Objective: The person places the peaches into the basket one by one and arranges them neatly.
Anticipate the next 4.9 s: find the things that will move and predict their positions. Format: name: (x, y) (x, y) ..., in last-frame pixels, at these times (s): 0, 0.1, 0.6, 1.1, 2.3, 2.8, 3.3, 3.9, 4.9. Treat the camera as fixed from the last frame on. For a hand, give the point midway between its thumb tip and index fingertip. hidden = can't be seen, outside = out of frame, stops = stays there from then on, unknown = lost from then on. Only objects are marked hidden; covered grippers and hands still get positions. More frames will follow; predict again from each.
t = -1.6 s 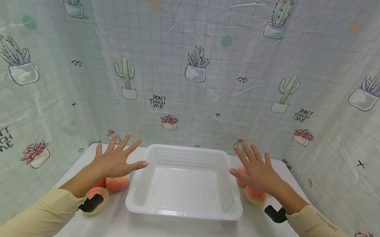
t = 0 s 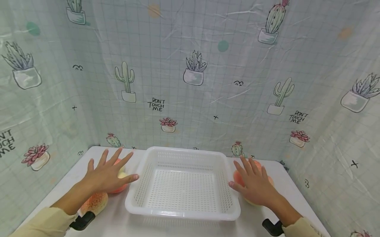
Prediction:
left hand: (133, 164) (132, 165) (128, 168) (122, 170) (98, 185) (94, 195) (92, 197) (92, 200) (92, 197)

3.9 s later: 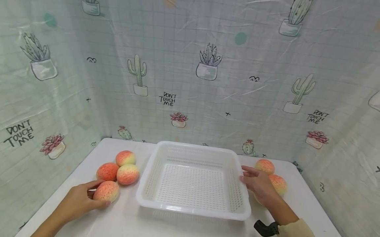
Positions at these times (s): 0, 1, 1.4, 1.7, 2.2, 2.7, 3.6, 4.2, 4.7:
speckled orange-yellow peach: (107, 192) (107, 189) (111, 184) (113, 181) (116, 176) (119, 171) (123, 168) (132, 166) (140, 163)
left hand: (103, 192) (104, 189) (108, 186) (110, 183) (114, 178) (116, 174) (122, 169) (131, 167) (140, 165)

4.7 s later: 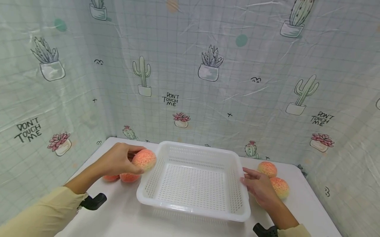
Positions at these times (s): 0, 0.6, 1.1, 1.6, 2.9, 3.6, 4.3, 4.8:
speckled orange-yellow peach: (144, 160) (157, 160) (165, 160) (174, 158) (198, 159) (208, 160) (215, 161) (217, 162)
left hand: (144, 162) (157, 162) (165, 163) (174, 161) (198, 162) (207, 163) (215, 164) (217, 165)

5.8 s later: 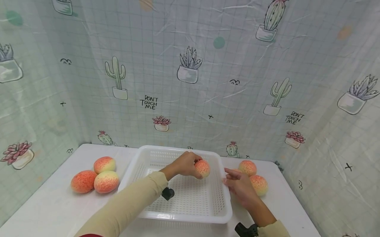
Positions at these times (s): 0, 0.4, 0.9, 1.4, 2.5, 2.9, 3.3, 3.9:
left hand: (201, 173) (200, 174) (202, 175) (202, 175) (191, 164) (167, 156) (131, 152) (85, 164)

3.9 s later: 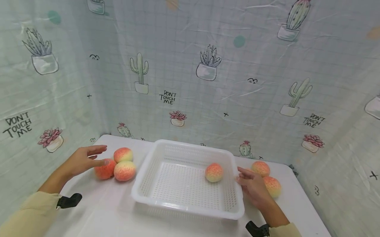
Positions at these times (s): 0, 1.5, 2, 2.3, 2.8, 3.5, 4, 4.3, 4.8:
red-orange peach: (105, 169) (102, 162) (102, 158) (104, 155) (109, 154) (117, 152) (126, 152) (131, 151) (140, 150)
left hand: (106, 155) (103, 162) (103, 159) (105, 157) (112, 155) (119, 153) (129, 152) (133, 152) (142, 151)

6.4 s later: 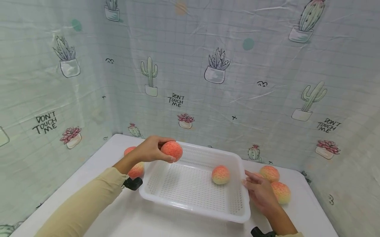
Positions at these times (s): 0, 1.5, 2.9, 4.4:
red-orange peach: (172, 151) (193, 153) (203, 160) (205, 166)
left hand: (174, 152) (196, 155) (205, 161) (206, 167)

